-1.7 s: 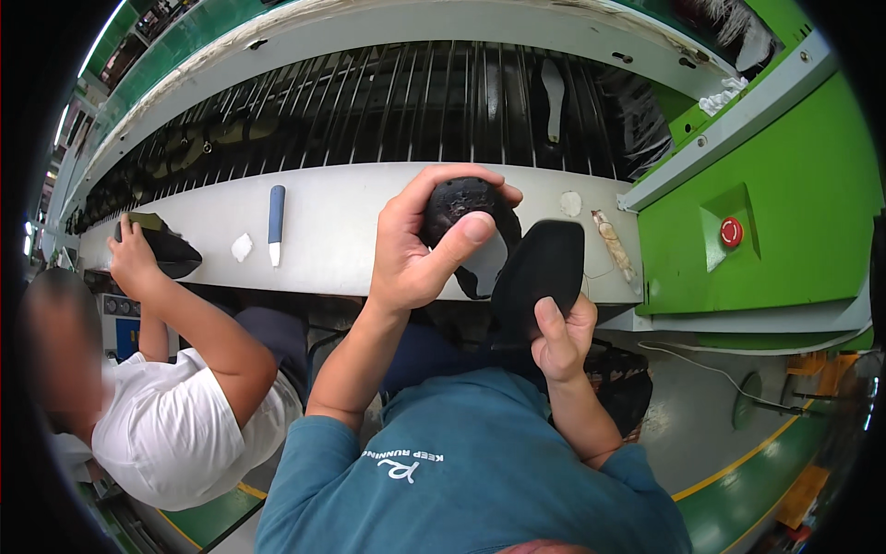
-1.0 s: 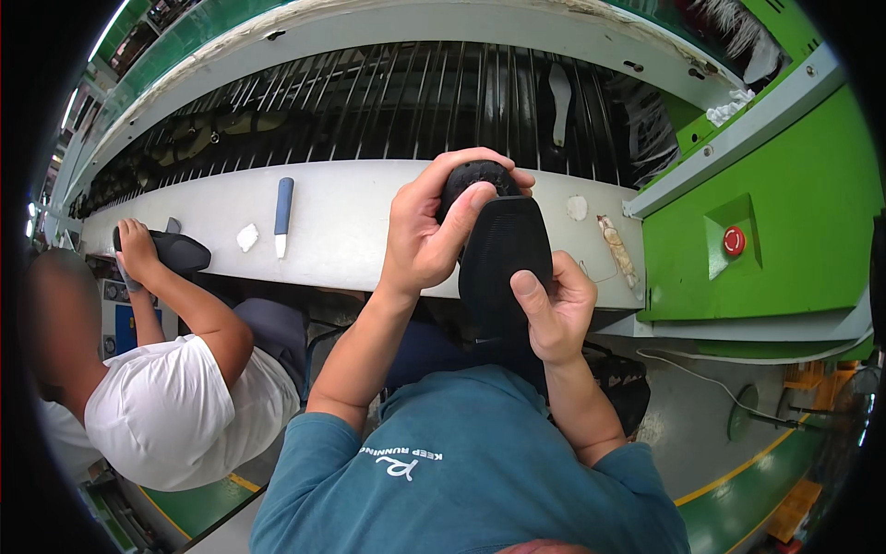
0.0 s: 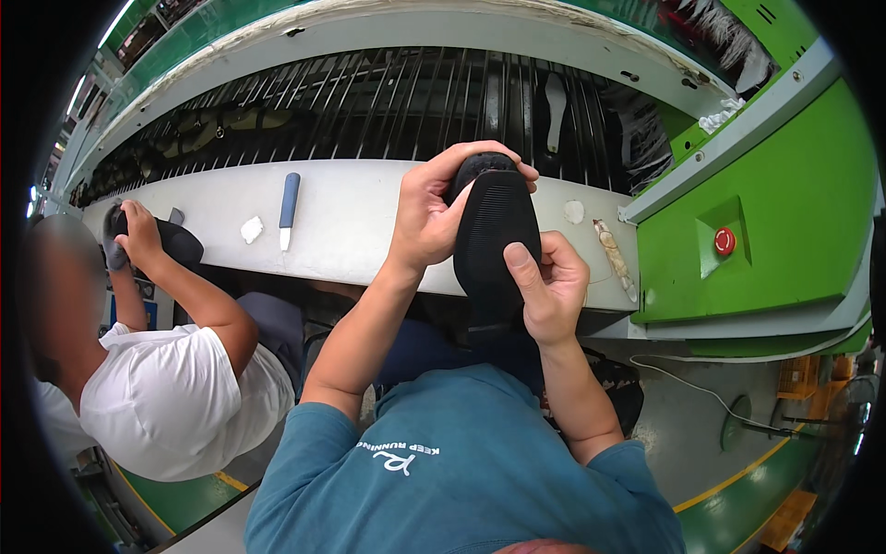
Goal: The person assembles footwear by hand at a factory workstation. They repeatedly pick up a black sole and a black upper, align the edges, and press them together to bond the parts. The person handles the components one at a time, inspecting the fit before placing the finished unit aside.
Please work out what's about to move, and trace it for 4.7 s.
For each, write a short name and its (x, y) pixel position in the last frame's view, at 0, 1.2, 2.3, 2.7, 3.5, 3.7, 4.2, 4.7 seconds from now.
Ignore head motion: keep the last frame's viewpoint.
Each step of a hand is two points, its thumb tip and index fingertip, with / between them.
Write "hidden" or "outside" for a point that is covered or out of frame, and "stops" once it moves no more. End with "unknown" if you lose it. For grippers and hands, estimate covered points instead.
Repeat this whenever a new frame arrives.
black dotted shoe upper on green last: (473, 169) (451, 212) (471, 180) (475, 183) (469, 199) (469, 197) (468, 193) (458, 192)
black rubber sole: (496, 252) (491, 246) (492, 250) (493, 256) (488, 273) (488, 270) (494, 260) (487, 268)
left hand: (496, 179)/(512, 153) (371, 170)/(510, 166) (487, 201)/(513, 173) (483, 202)/(514, 173) (507, 219)/(521, 190) (505, 217)/(518, 187) (493, 205)/(519, 170) (503, 202)/(514, 182)
right hand: (511, 251)/(512, 252) (504, 252)/(507, 257) (505, 256)/(508, 261) (504, 260)/(508, 264) (503, 271)/(511, 274) (504, 266)/(512, 270) (507, 261)/(515, 266) (500, 257)/(508, 261)

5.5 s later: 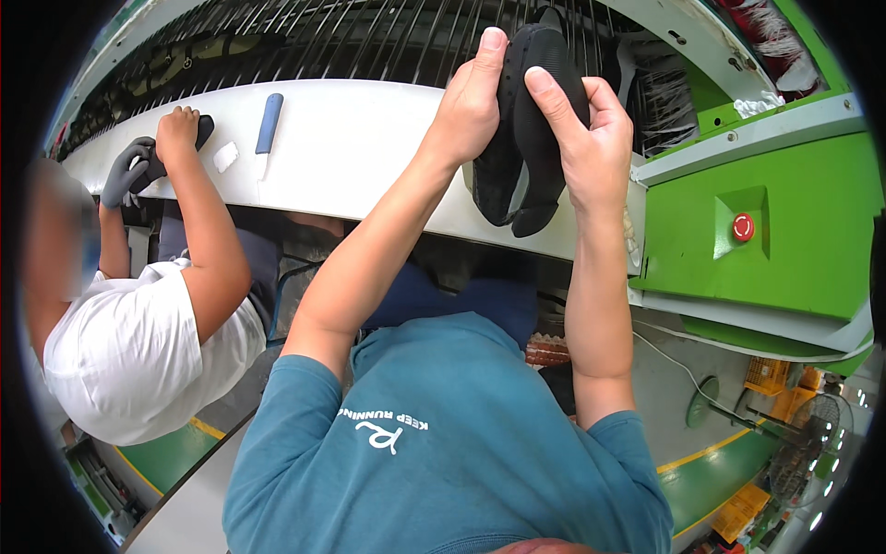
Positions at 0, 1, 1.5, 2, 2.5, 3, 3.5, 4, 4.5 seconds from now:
black dotted shoe upper on green last: (496, 152) (428, 169) (427, 179) (481, 210) (540, 258) (567, 239) (542, 171) (535, 150) (481, 138)
black rubber sole: (543, 138) (431, 214) (424, 222) (505, 239) (550, 279) (568, 264) (550, 200) (551, 190) (457, 165)
left hand: (485, 26)/(547, 66) (395, 195)/(409, 148) (393, 200)/(404, 166) (528, 280)/(526, 175) (566, 298)/(578, 236) (584, 332)/(601, 226) (584, 231)/(572, 154) (574, 193)/(568, 143) (354, 104)/(406, 92)
right hand: (533, 75)/(549, 96) (445, 200)/(471, 195) (440, 207)/(470, 204) (511, 256)/(513, 139) (546, 310)/(531, 203) (564, 296)/(565, 177) (751, 358)/(679, 259) (704, 443)/(623, 468) (500, 234)/(528, 186)

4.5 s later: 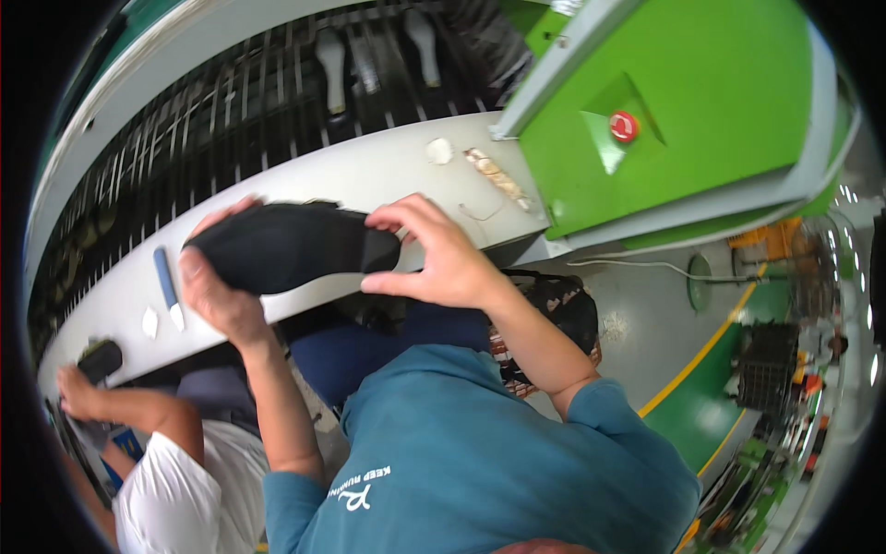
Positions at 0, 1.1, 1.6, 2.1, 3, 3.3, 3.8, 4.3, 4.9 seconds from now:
black dotted shoe upper on green last: (305, 206) (291, 201) (278, 188) (257, 191) (273, 206) (269, 203) (245, 184) (228, 250) (277, 264)
black rubber sole: (293, 249) (380, 249) (344, 255) (304, 203) (306, 204) (303, 205) (308, 221) (299, 279) (308, 285)
left hand: (183, 257)/(222, 209) (324, 196)/(261, 142) (323, 178)/(258, 128) (193, 154)/(243, 120) (203, 145)/(249, 121) (206, 151)/(248, 124) (273, 183)/(242, 144) (249, 274)/(215, 215) (264, 288)/(244, 257)
right hand: (371, 283)/(372, 223) (346, 263)/(373, 211) (345, 215)/(365, 214) (278, 226)/(305, 156) (284, 219)/(304, 150) (287, 224)/(305, 154) (297, 244)/(304, 177) (274, 258)/(272, 230) (282, 285)/(275, 260)

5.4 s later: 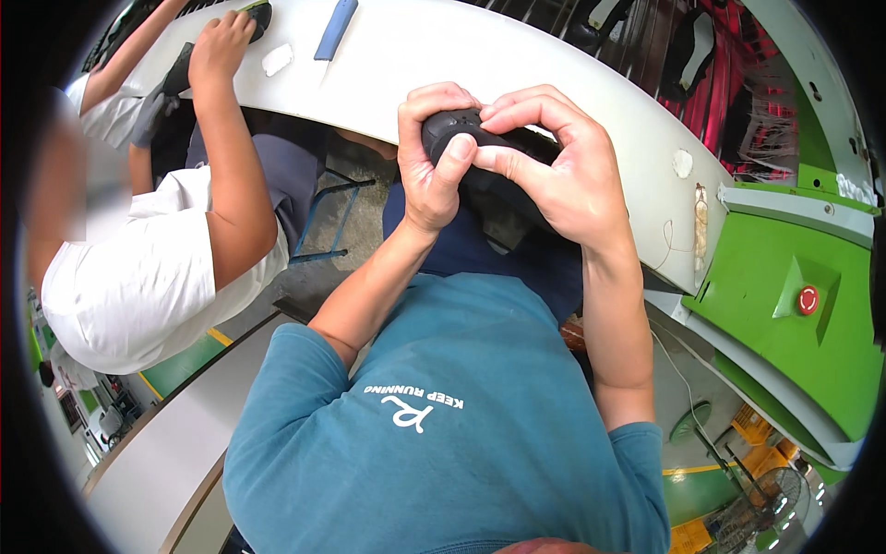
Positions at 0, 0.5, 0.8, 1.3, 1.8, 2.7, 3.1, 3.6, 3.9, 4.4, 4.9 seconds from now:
black dotted shoe upper on green last: (464, 129) (471, 142) (479, 157) (494, 153) (520, 162) (531, 158) (543, 129) (553, 147) (556, 145) (575, 152) (578, 143)
black rubber sole: (501, 173) (497, 187) (492, 200) (492, 182) (511, 203) (518, 199) (539, 130) (537, 179) (536, 185) (553, 183) (548, 170)
left hand: (473, 141)/(458, 100) (465, 153)/(453, 113) (456, 180)/(444, 133) (459, 172)/(446, 126) (498, 182)/(454, 122) (501, 165)/(450, 102) (553, 204)/(506, 115) (519, 189)/(525, 132) (521, 180)/(529, 135) (529, 168)/(544, 135) (537, 125)/(535, 119)
right hand: (482, 158)/(495, 133) (487, 170)/(506, 146) (489, 190)/(505, 176) (506, 194)/(526, 171) (547, 209)/(569, 201) (578, 198)/(586, 166) (551, 190)/(604, 149) (559, 180)/(599, 154) (561, 173)/(600, 150) (587, 182)/(621, 156) (581, 170)/(616, 153)

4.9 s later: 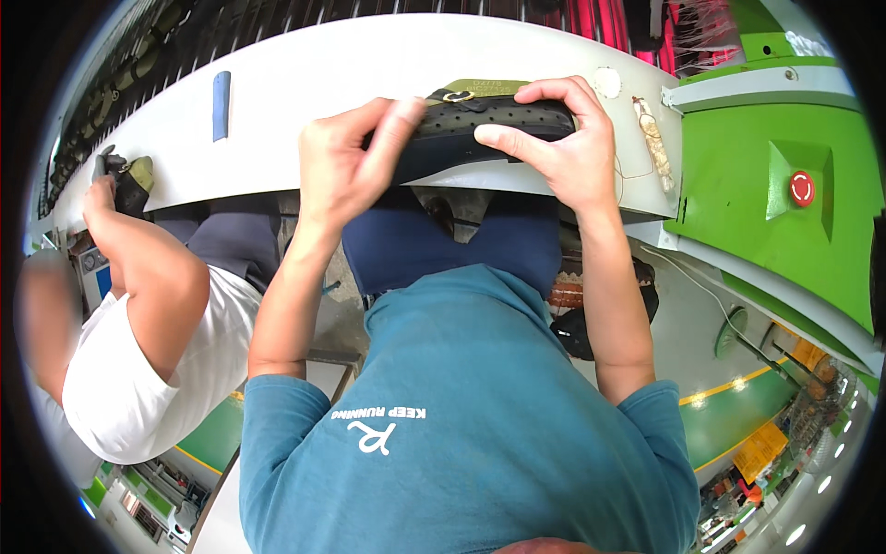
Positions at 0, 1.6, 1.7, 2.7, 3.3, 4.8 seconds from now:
black dotted shoe upper on green last: outside outside outside outside (489, 126) (495, 100)
black rubber sole: hidden hidden hidden hidden outside (618, 160)

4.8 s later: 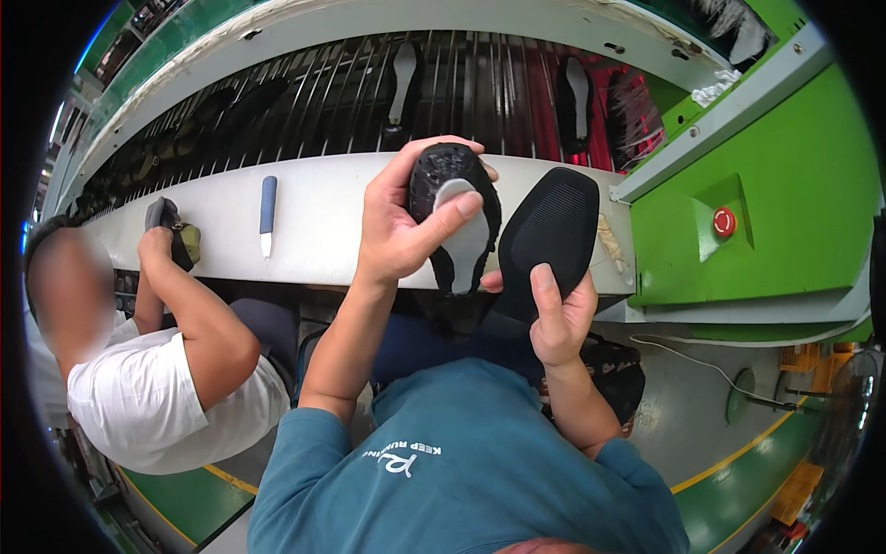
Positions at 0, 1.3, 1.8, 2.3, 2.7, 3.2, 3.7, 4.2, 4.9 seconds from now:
black dotted shoe upper on green last: (454, 222) (423, 173) (416, 173) (417, 176) (419, 178) (419, 184) (406, 210) (403, 208) (440, 224)
black rubber sole: (545, 249) (459, 258) (455, 254) (455, 255) (454, 259) (453, 263) (448, 276) (444, 275) (484, 206)
left hand: (479, 201)/(470, 148) (319, 181)/(467, 156) (316, 181)/(461, 157) (336, 179)/(462, 161) (428, 202)/(458, 161) (433, 203)/(461, 168) (436, 224)/(457, 189) (443, 212)/(459, 181) (405, 115)/(481, 129)
right hand: (539, 268)/(524, 247) (468, 259)/(467, 265) (466, 255)/(464, 263) (466, 257)/(465, 261) (464, 258)/(467, 266) (463, 261)/(469, 272) (458, 278)/(470, 288) (457, 273)/(469, 276) (459, 159)/(482, 169)

